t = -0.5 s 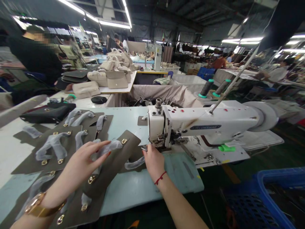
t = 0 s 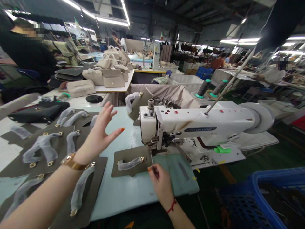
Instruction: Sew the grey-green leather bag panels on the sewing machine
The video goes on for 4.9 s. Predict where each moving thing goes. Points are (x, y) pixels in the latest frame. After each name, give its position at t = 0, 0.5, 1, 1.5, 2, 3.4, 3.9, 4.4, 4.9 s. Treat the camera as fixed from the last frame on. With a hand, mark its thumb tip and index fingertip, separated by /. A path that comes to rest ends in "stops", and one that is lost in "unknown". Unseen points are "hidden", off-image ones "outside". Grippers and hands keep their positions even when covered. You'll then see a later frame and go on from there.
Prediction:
grey-green leather panel with wrapped handle: (132, 162) (132, 163) (123, 166) (124, 163) (123, 164) (123, 160) (126, 153) (128, 152) (129, 155)
small dark thread snips: (155, 172) (154, 160) (156, 160) (155, 161) (156, 164) (156, 164) (155, 157) stops
left hand: (120, 130)/(116, 111) (143, 165)/(141, 149) (144, 163)/(144, 152) (144, 162)/(144, 152) (142, 159)/(143, 152) unknown
right hand: (150, 169)/(150, 169) (149, 158)/(147, 162) (150, 157)/(149, 165) (150, 158)/(149, 166) (150, 162)/(148, 171) (150, 161)/(152, 173) (149, 155)/(152, 165) (149, 151)/(149, 163) (149, 150)/(150, 163)

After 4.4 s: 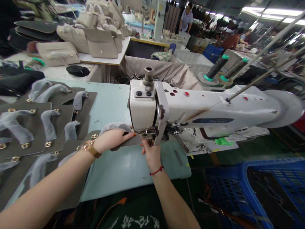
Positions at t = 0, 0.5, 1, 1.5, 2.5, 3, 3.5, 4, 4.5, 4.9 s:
grey-green leather panel with wrapped handle: (119, 138) (121, 142) (116, 142) (120, 141) (122, 149) (123, 149) (120, 154) (140, 169) (143, 166) (139, 174)
small dark thread snips: (151, 144) (151, 143) (151, 144) (151, 145) (151, 152) (148, 148) (144, 145) (149, 151) (154, 156) (154, 165)
left hand: (133, 134)/(131, 135) (140, 142)/(143, 144) (141, 141)/(137, 152) (141, 136)/(135, 149) (141, 135)/(141, 145) (137, 130)/(136, 127) (144, 126)/(141, 122) (145, 138)/(147, 135) (136, 158)/(135, 141) (142, 154)/(142, 150)
right hand: (144, 138)/(144, 151) (144, 138)/(145, 151) (145, 139)/(143, 148) (145, 141)/(142, 149) (147, 148)/(143, 154) unknown

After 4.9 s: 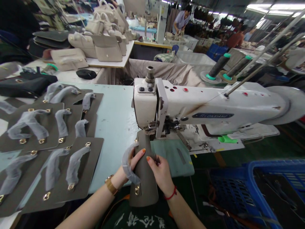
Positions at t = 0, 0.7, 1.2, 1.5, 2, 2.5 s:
grey-green leather panel with wrapped handle: (142, 169) (142, 158) (141, 148) (138, 142) (136, 139) (133, 136)
small dark thread snips: (157, 160) (155, 150) (155, 140) stops
left hand: (145, 149)/(145, 146) (145, 142)/(145, 137) (144, 133)/(144, 128) (143, 131)/(143, 125) (145, 132)/(148, 130) (144, 131)/(147, 127)
right hand: (148, 157)/(147, 162) (147, 147)/(147, 152) (146, 138)/(145, 136) (147, 137)/(145, 141) (149, 135)/(148, 145) (148, 136)/(142, 142)

